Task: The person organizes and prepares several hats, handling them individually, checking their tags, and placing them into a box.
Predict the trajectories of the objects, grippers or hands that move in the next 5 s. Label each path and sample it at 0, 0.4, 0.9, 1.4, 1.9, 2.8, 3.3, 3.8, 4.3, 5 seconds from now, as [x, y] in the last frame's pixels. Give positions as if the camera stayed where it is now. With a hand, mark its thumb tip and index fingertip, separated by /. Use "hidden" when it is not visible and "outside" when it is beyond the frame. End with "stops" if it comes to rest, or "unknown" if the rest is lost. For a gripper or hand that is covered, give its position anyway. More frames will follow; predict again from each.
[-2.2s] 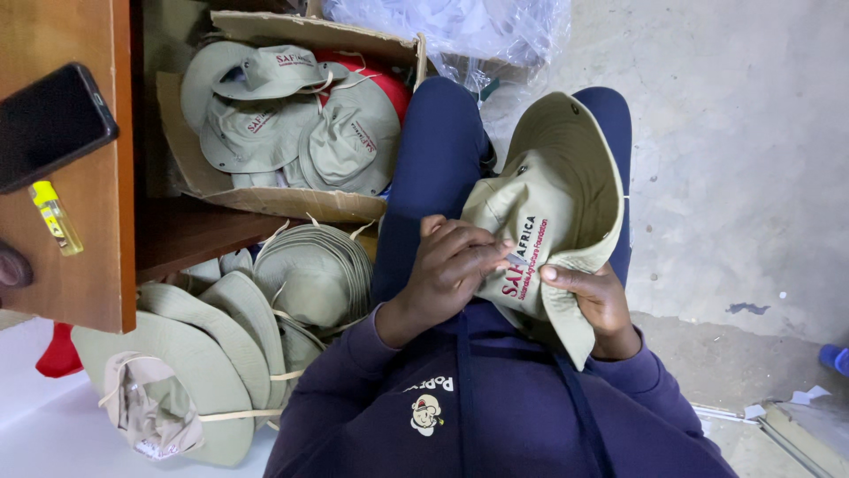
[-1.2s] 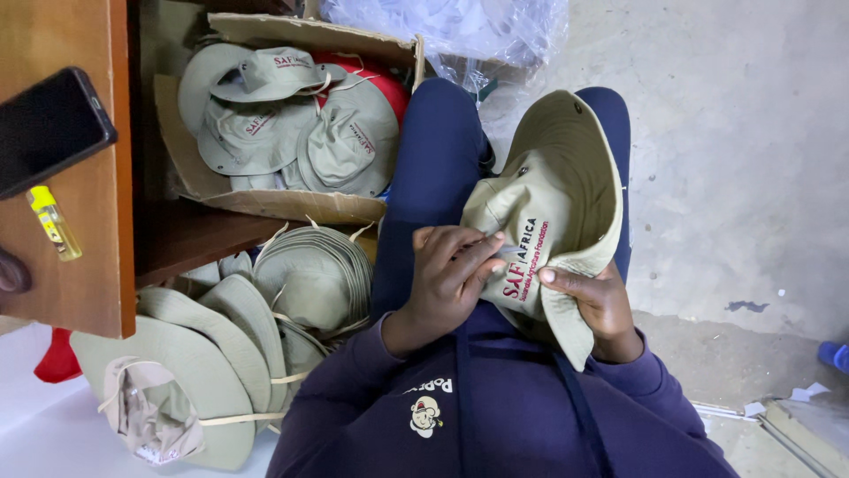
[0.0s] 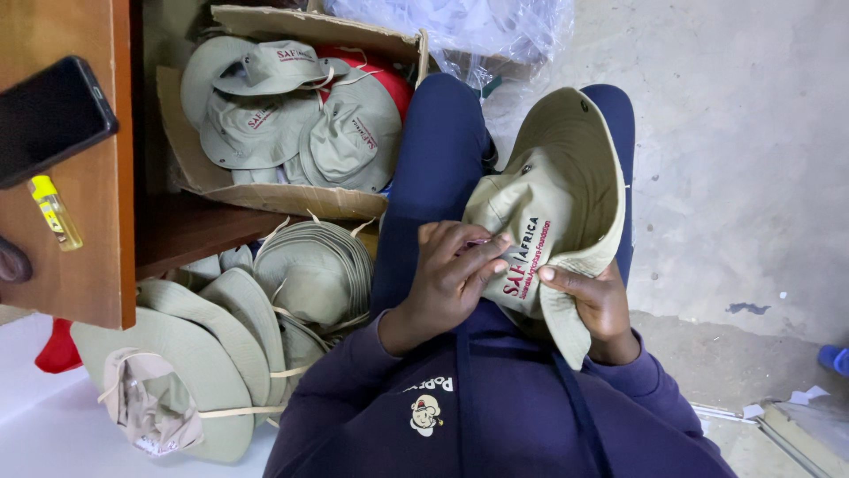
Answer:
left hand: [506, 266]/[511, 244] [502, 263]/[505, 237] [506, 260]/[508, 244] [496, 258]/[496, 232] [496, 262]/[499, 234] [502, 264]/[506, 238] [498, 250]/[499, 232] [498, 249]/[498, 233] [498, 256]/[501, 236] [502, 264]/[507, 237]
right hand: [530, 277]/[545, 218] [533, 278]/[546, 221] [531, 278]/[547, 218] [543, 280]/[548, 238] [538, 281]/[541, 235] [535, 286]/[543, 236] [543, 278]/[551, 233] [542, 280]/[547, 237] [545, 286]/[548, 244] [533, 285]/[548, 231]

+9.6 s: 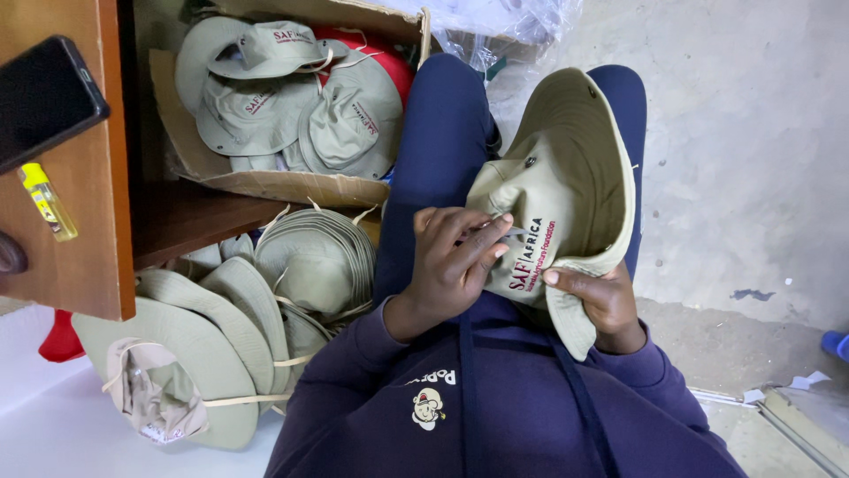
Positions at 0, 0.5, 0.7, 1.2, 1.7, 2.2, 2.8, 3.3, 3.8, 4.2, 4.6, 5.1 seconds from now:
left hand: [505, 246]/[512, 217] [506, 248]/[515, 221] [509, 247]/[517, 221] [511, 238]/[515, 217] [509, 233]/[513, 214] [508, 234]/[513, 215] [508, 240]/[512, 212] [507, 240]/[517, 213] [509, 236]/[511, 214] [510, 226]/[513, 213] [520, 259]/[520, 229] [518, 256]/[516, 231]
right hand: [538, 279]/[548, 227] [538, 278]/[546, 231] [537, 278]/[544, 231] [538, 273]/[546, 228] [534, 276]/[544, 229] [533, 275]/[543, 221] [531, 278]/[544, 225] [529, 280]/[539, 230] [532, 279]/[543, 232] [532, 275]/[547, 217] [539, 262]/[555, 211] [542, 262]/[561, 217]

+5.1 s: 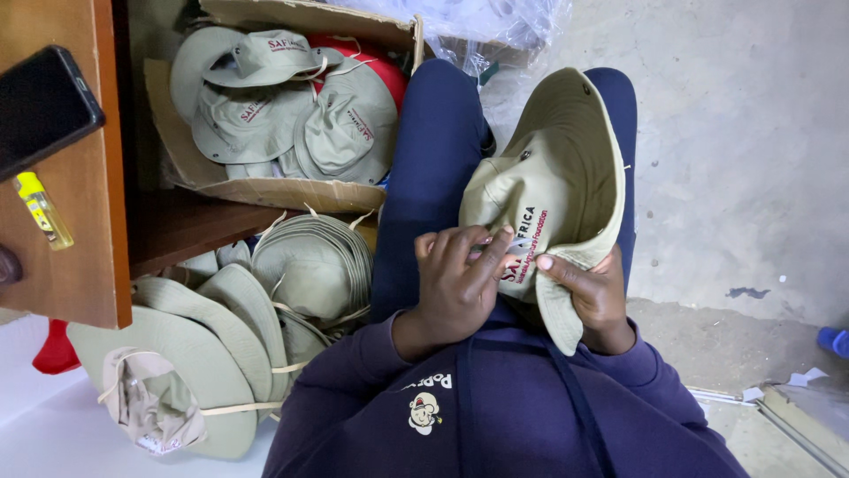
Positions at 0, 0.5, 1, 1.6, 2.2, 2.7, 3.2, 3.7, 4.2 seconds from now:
pink thread snips: [496, 246] [516, 249] [490, 242] [490, 239] [489, 239] [498, 243] stops
left hand: [513, 258]/[510, 232] [519, 263]/[516, 235] [510, 259]/[523, 233] [510, 260]/[521, 233] [511, 256]/[520, 233] [505, 253]/[513, 231] [505, 263]/[519, 247] stops
right hand: [536, 263]/[554, 218] [526, 265]/[544, 224] [533, 262]/[554, 220] [529, 264]/[551, 218] [525, 263]/[545, 219] [543, 251]/[550, 214] [553, 238]/[558, 207] stops

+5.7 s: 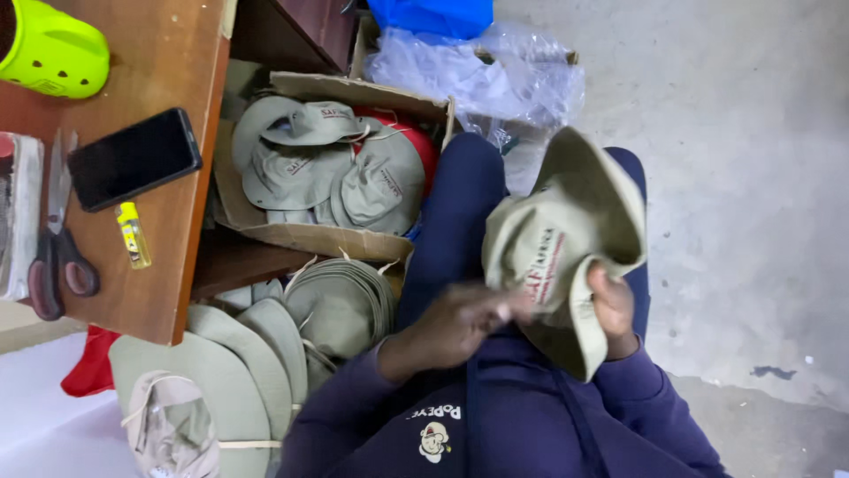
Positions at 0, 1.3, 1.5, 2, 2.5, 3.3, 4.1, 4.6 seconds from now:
khaki bucket hat with logo: [565, 246] [569, 246] [588, 246] [607, 241] [600, 233] [593, 232] stops
yellow lighter: [133, 235] [133, 235] [133, 235] [526, 274] [527, 286] [531, 285] [522, 289] hidden
left hand: [509, 336]/[531, 329] [154, 222]/[114, 200] [158, 219]/[130, 219] [542, 282]/[539, 274] [531, 265]/[533, 300] [529, 267]/[531, 298] [518, 264]/[524, 301] [530, 270]/[526, 305]
right hand: [592, 290]/[577, 273] [588, 260]/[594, 227] [606, 269]/[615, 234] [609, 294]/[614, 261] [619, 289]/[618, 261] [588, 308]/[584, 288] [562, 317]/[588, 285] [576, 311]/[584, 285]

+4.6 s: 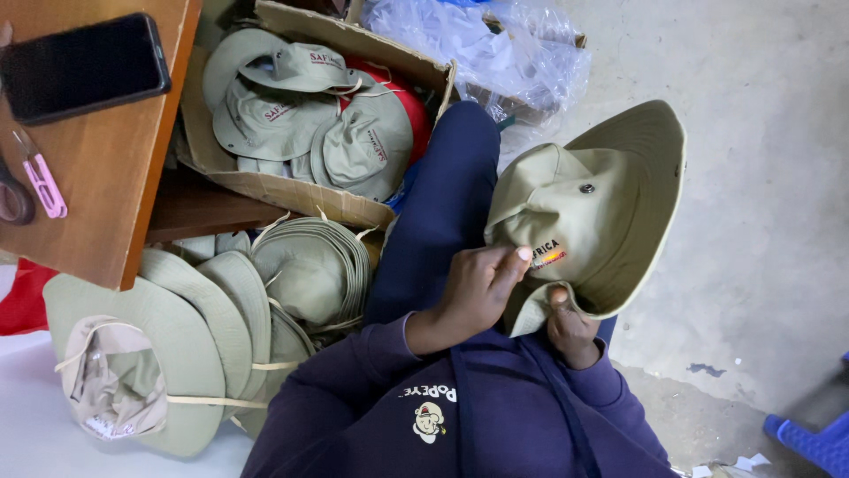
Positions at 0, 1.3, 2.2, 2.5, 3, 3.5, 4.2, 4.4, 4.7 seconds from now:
khaki bucket hat with logo: [581, 215] [587, 215] [569, 186] [487, 177] [449, 193] [448, 199] [486, 188] [493, 194] [496, 194]
yellow lighter: hidden hidden [175, 183] [92, 184] [95, 192] stops
left hand: [526, 246]/[515, 281] [524, 249]/[507, 281] [202, 199]/[176, 200] [147, 175]/[91, 156] [441, 240]/[440, 224] [449, 247]/[453, 247] [488, 231]/[484, 228] [501, 236]/[494, 230] [503, 229]/[496, 218]
right hand: [558, 291]/[569, 266] [584, 282]/[597, 256] [555, 245]/[562, 243] [479, 279]/[473, 264] [472, 278]/[468, 258] [473, 252]/[496, 202] [510, 220]/[523, 209] [507, 227]/[516, 205] [509, 222]/[505, 217]

